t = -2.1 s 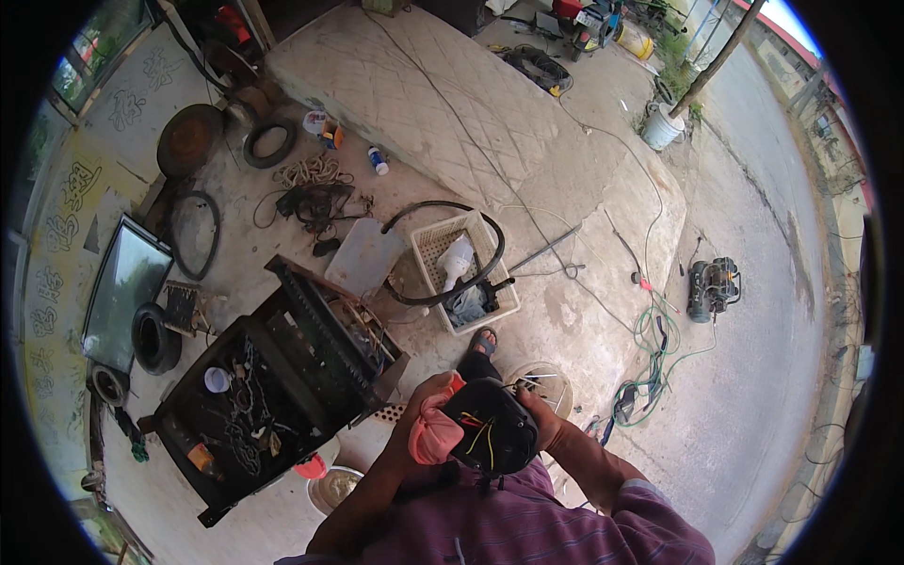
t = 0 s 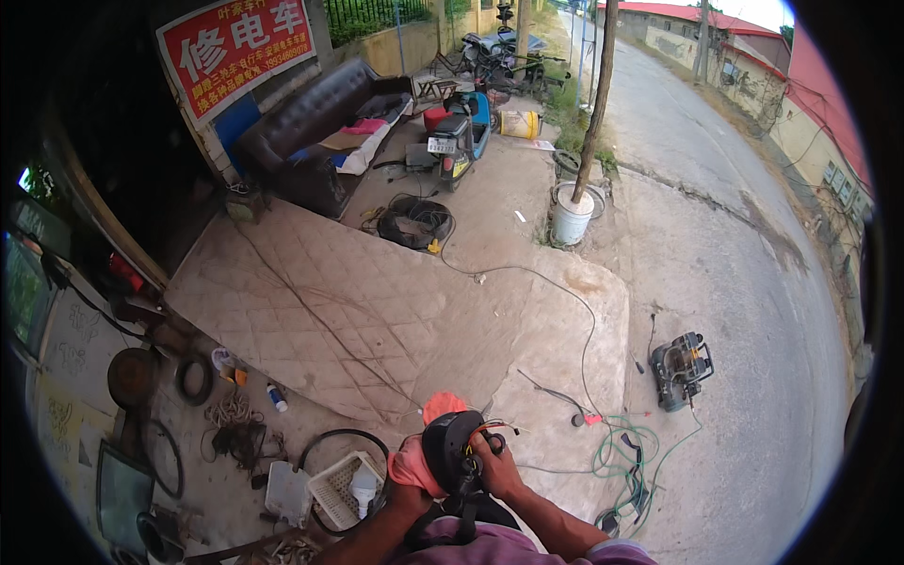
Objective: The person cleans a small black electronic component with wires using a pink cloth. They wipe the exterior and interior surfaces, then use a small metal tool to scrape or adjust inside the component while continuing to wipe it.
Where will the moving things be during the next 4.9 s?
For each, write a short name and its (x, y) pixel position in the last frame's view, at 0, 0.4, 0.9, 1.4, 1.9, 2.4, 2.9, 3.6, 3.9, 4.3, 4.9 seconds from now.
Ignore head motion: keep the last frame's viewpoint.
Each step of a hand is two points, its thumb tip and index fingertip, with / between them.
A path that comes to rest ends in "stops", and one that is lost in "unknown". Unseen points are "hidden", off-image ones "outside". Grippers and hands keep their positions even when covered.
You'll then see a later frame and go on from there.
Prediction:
pink cloth: (415, 460) (360, 426) (344, 484) (346, 533) (348, 519) (463, 469) (484, 435) (433, 422) (443, 418) (458, 413) (467, 425)
black and silver electronic unit with wires: (455, 451) (453, 477) (505, 410) (508, 405) (506, 394) (458, 397) (492, 405) (486, 417) (505, 400) (501, 387) (488, 395)
left hand: (441, 455)/(436, 441) (310, 404)/(341, 388) (331, 485)/(329, 483) (329, 515)/(331, 519) (340, 503)/(335, 500) (472, 442)/(479, 409) (493, 419)/(495, 382) (428, 370)/(426, 365) (457, 448)/(459, 418) (477, 442)/(447, 385) (485, 440)/(468, 380)
right hand: (471, 438)/(461, 443) (467, 456)/(461, 463) (495, 404)/(458, 421) (498, 402)/(462, 412) (494, 394)/(462, 396) (450, 424)/(432, 409) (462, 440)/(450, 435) (468, 419)/(449, 419) (488, 404)/(477, 413) (464, 415)/(440, 401) (479, 432)/(470, 413)

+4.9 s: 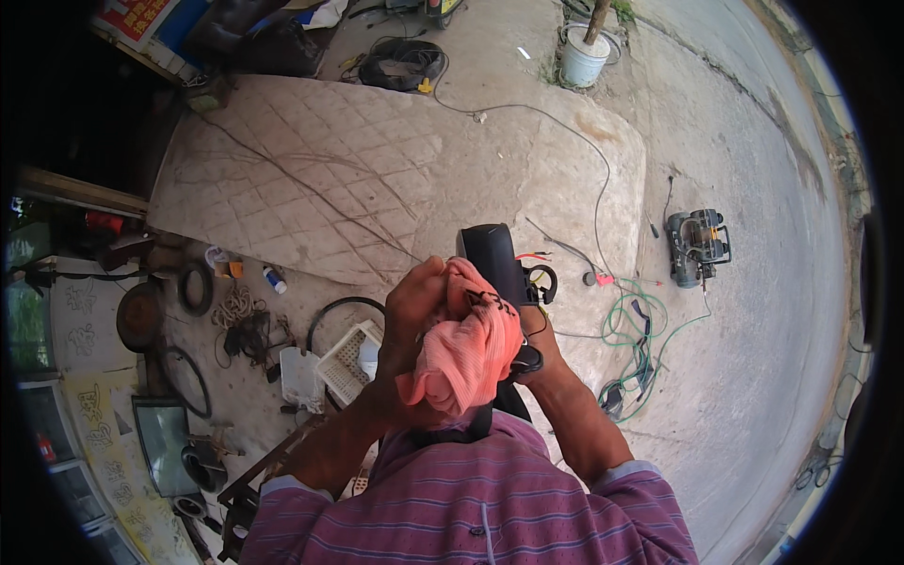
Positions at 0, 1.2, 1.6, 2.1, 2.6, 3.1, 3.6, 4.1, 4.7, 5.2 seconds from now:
pink cloth: (463, 343) (488, 319) (473, 298) (482, 309) (472, 283) (466, 352) (418, 305) (426, 314) (402, 352) (425, 363)
black and silver electronic unit with wires: (494, 275) (502, 375) (485, 380) (496, 380) (470, 371) (508, 254) (470, 318) (480, 320) (510, 287) (495, 277)
left hand: (488, 361)/(463, 279) (480, 349)/(503, 306) (487, 320)/(488, 283) (487, 347)/(499, 298) (457, 301)/(483, 303) (420, 331)/(457, 304) (419, 307)/(459, 294) (421, 301)/(467, 288) (367, 325)/(399, 313) (430, 342)/(438, 329)
right hand: (484, 325)/(473, 298) (510, 342)/(517, 320) (494, 355)/(510, 329) (505, 384)/(519, 334) (484, 383)/(509, 323) (534, 254)/(521, 243) (485, 312)/(477, 296) (474, 322)/(474, 301) (543, 273)/(532, 270) (530, 267)/(537, 248)

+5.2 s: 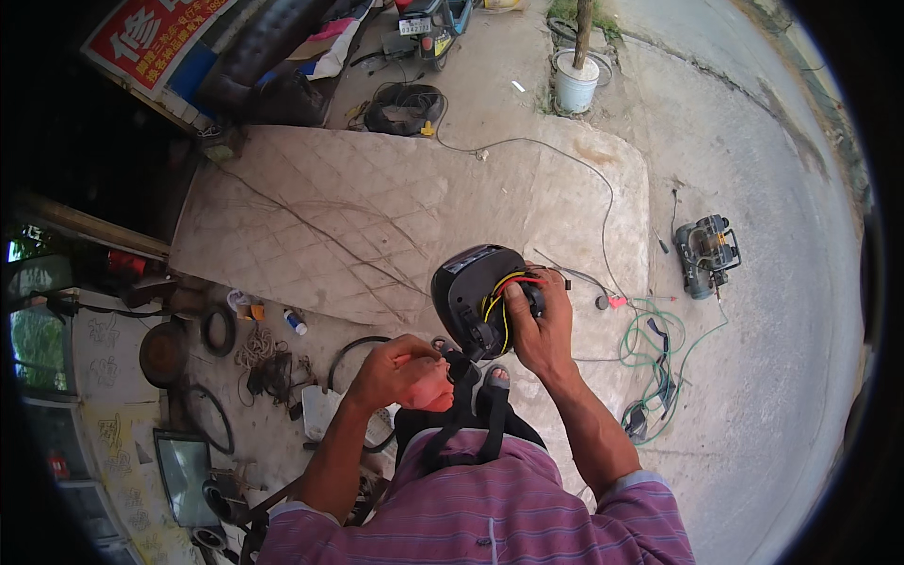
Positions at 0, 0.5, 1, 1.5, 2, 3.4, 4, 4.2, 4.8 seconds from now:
pink cloth: (425, 386) (450, 400) (447, 409) (452, 422) (450, 434) (451, 384) (442, 389) (445, 391) (452, 399)
black and silver electronic unit with wires: (480, 299) (481, 323) (482, 340) (475, 356) (485, 363) (481, 308) (478, 321) (473, 320) (482, 330)
left hand: (429, 366)/(437, 354) (476, 371)/(482, 333) (473, 381)/(483, 347) (477, 397)/(482, 372) (482, 410)/(489, 381) (481, 363)/(477, 326) (455, 349)/(475, 327) (459, 350)/(475, 329) (475, 372)/(483, 349)
right hand: (510, 288)/(519, 270) (504, 311)/(518, 283) (515, 334)/(522, 296) (491, 379)/(489, 365) (507, 397)/(504, 386) (509, 318)/(509, 251) (537, 322)/(520, 293) (524, 344)/(505, 325) (511, 345)/(507, 334)

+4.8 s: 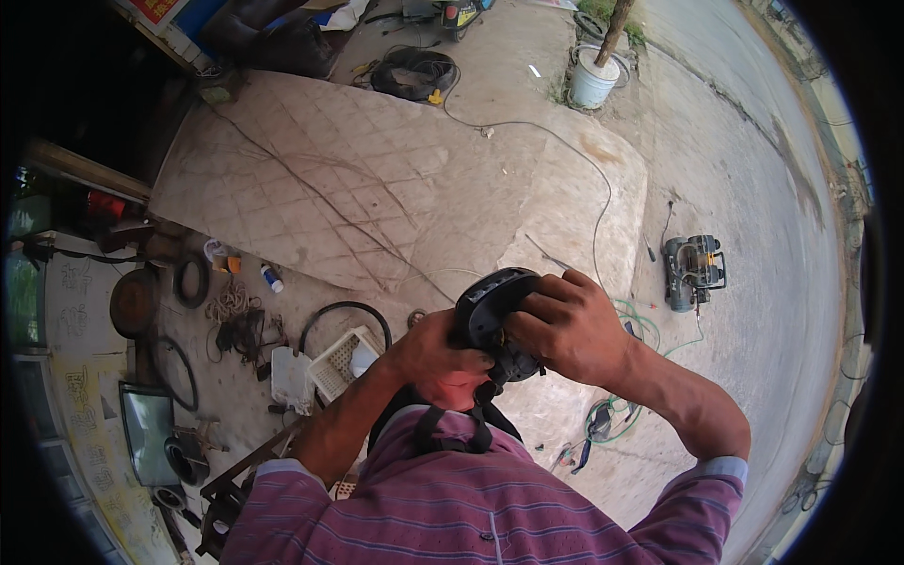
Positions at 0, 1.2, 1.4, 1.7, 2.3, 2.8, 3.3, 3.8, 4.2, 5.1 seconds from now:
black and silver electronic unit with wires: (497, 321) (501, 337) (505, 337) (510, 336) (508, 337) (496, 314) (496, 317) (490, 326) (491, 336) (486, 328)
left hand: (484, 363)/(490, 339) (489, 369)/(495, 352) (496, 370)/(504, 353) (500, 375)/(502, 352) (503, 377)/(506, 348) (478, 344)/(487, 324) (485, 355)/(490, 329) (486, 367)/(488, 344) (482, 372)/(487, 350) (480, 369)/(484, 343)
right hand: (529, 341)/(527, 330) (534, 364)/(531, 353) (540, 363)/(535, 353) (539, 356)/(543, 343) (536, 338)/(525, 272) (553, 351)/(560, 308) (531, 356)/(533, 339) (525, 351)/(520, 336) (533, 367)/(527, 356) (522, 354)/(504, 335)

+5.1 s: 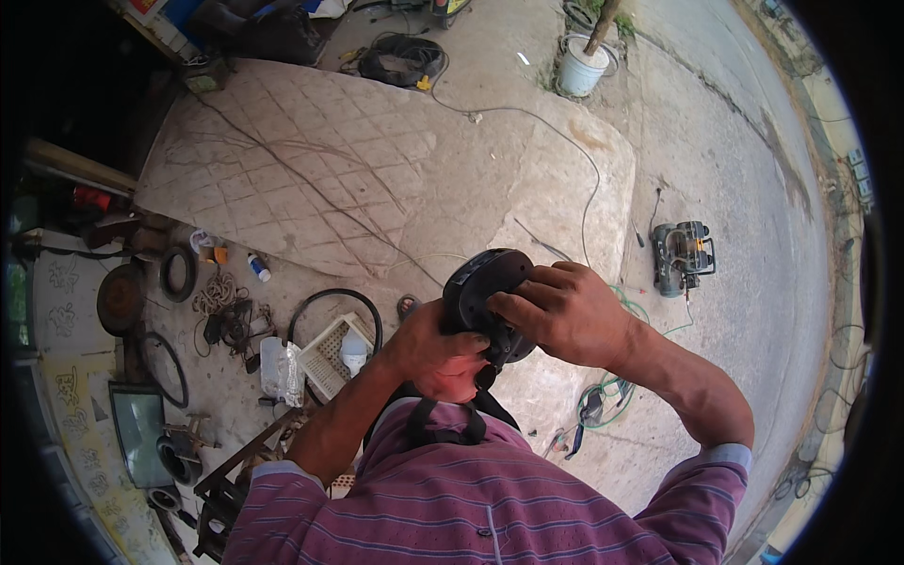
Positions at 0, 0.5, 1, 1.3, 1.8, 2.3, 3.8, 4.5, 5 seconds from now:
pink cloth: (451, 380) (451, 378) (454, 381) (444, 371) (447, 367) (458, 365) stops
small black plastic cover plate: hidden hidden hidden (570, 267) (582, 308) (561, 310) (513, 296) (510, 299) (519, 304)
left hand: (483, 344)/(483, 319) (482, 343)/(483, 317) (486, 347)/(490, 324) (477, 333)/(486, 313) (471, 328)/(478, 305) (478, 334)/(481, 303) (495, 337)/(485, 307) stops
right hand: (525, 327)/(508, 307) (516, 323)/(510, 302) (519, 341)/(514, 323) (575, 293)/(573, 275) (587, 312)/(576, 298) (569, 313)/(553, 303) (515, 301)/(520, 297) (509, 309)/(519, 303) (520, 314)/(528, 303)

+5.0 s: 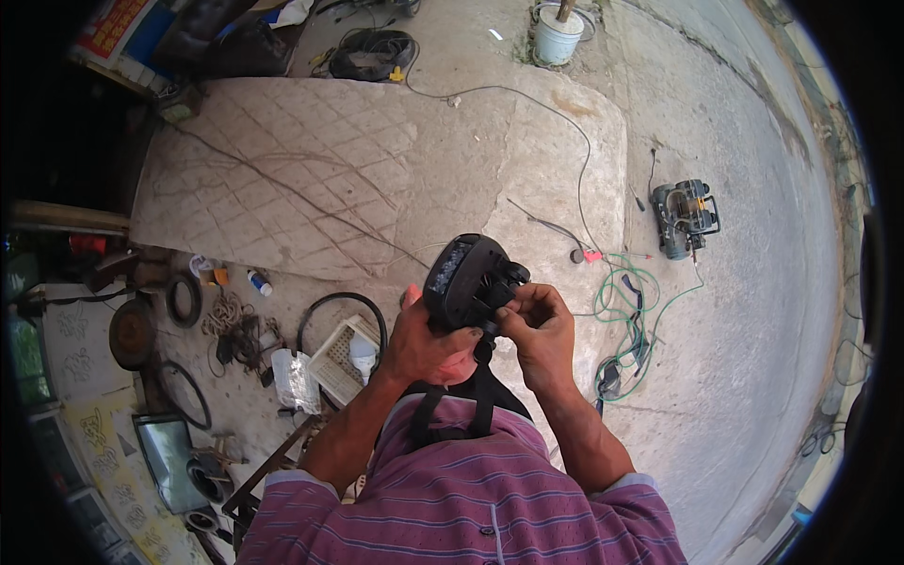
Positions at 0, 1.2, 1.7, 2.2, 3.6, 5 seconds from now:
pink cloth: (452, 367) (419, 391) (423, 395) (425, 389) (433, 378) (449, 359)
black and silver electronic unit with wires: (470, 285) (469, 334) (474, 340) (475, 330) (478, 319) (514, 304)
small black plastic cover plate: (501, 299) (481, 338) (480, 340) (482, 328) (486, 318) (519, 306)
left hand: (474, 338)/(469, 308) (455, 363)/(466, 336) (460, 365)/(471, 340) (458, 359)/(469, 336) (466, 345)/(471, 330) (466, 309)/(461, 292)
right hand: (504, 310)/(511, 298) (504, 329)/(498, 323) (501, 332)/(490, 321) (509, 320)/(497, 310) (502, 308)/(494, 293) (572, 285)/(503, 276)

